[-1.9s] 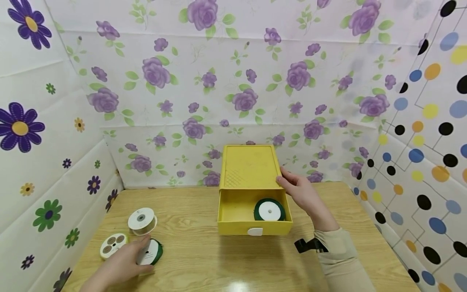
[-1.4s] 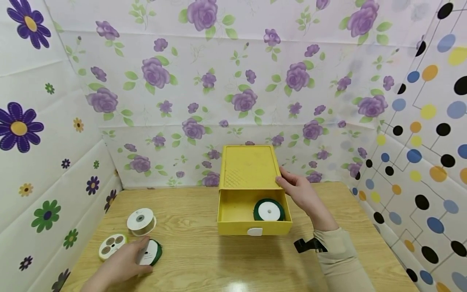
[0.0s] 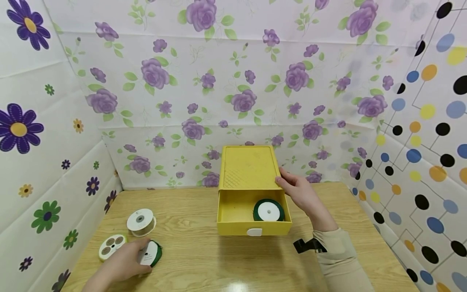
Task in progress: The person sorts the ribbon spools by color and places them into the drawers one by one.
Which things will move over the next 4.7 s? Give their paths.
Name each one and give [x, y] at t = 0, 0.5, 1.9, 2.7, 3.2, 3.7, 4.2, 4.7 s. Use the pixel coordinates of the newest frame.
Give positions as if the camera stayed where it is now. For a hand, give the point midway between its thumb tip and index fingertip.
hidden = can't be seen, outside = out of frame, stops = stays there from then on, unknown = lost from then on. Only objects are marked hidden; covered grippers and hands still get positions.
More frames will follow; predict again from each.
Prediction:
green ribbon spool with printed white face: [150, 253] [150, 254] hidden [157, 250] [169, 237] [179, 213] [196, 207] [216, 202]

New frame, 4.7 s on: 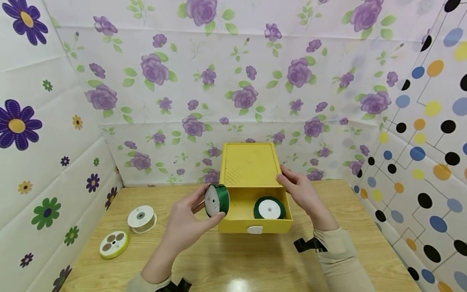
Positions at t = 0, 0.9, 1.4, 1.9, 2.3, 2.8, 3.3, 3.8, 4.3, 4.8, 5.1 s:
green ribbon spool with printed white face: [216, 200] [231, 196] [235, 197] [238, 200] [240, 206] [240, 210] [239, 212] [240, 211] [239, 211] [238, 206] [238, 206]
left hand: [215, 197] [232, 194] [236, 196] [238, 199] [240, 203] [240, 208] [238, 209] [238, 210] [239, 209] [239, 196] [229, 196]

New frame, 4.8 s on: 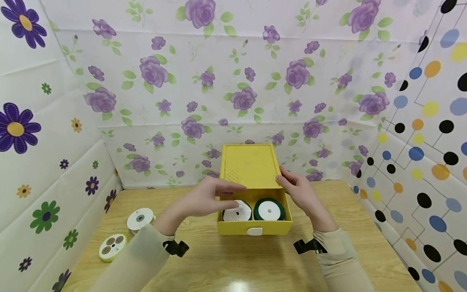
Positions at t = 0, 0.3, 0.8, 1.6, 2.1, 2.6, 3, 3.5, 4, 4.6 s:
yellow top drawer with white handle: [254, 219] [254, 219] [254, 219] [254, 219] [253, 219] [254, 218] [254, 210] [253, 202] [252, 196] [252, 195]
left hand: [239, 197] [229, 197] [233, 236] [261, 245] [259, 232] [258, 226] [257, 217] [256, 208] [255, 199] [255, 197]

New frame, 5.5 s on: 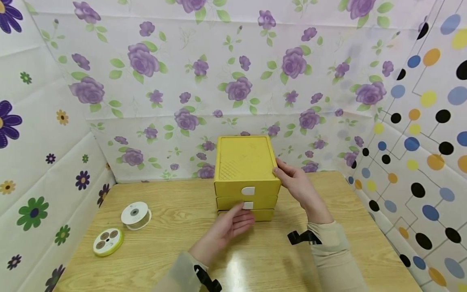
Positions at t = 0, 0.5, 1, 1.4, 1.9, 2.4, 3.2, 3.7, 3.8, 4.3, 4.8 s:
yellow middle drawer with white handle: [249, 204] [249, 203] [249, 204] [249, 204] [248, 210] [250, 220] stops
left hand: [245, 206] [246, 204] [246, 205] [246, 206] [247, 217] [249, 233] [244, 251] [199, 231] [190, 223] [165, 206] [147, 200]

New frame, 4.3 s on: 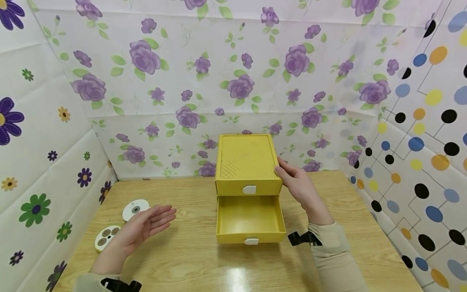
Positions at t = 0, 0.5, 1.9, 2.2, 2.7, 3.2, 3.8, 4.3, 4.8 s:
white spool of pale ribbon: [136, 209] [136, 209] [140, 212] [141, 212] [140, 212] [141, 211] [141, 209] [142, 208] [149, 208]
left hand: [166, 204] [149, 198] [143, 206] [143, 206] [144, 208] [143, 207] [141, 205] [141, 204] [148, 203]

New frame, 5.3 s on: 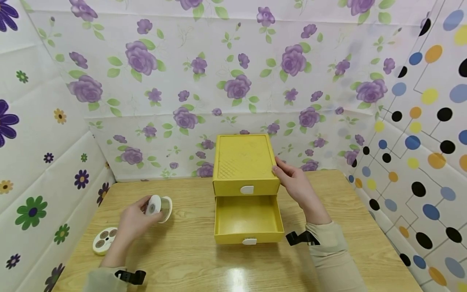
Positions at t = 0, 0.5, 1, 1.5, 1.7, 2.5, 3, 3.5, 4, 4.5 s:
white spool of pale ribbon: [158, 208] [171, 207] [187, 206] [205, 209] [217, 213] [242, 213] [245, 215] [246, 217] [248, 218] [250, 219]
left hand: [158, 203] [169, 201] [186, 200] [204, 204] [215, 207] [241, 208] [243, 211] [246, 212] [249, 216] [250, 217]

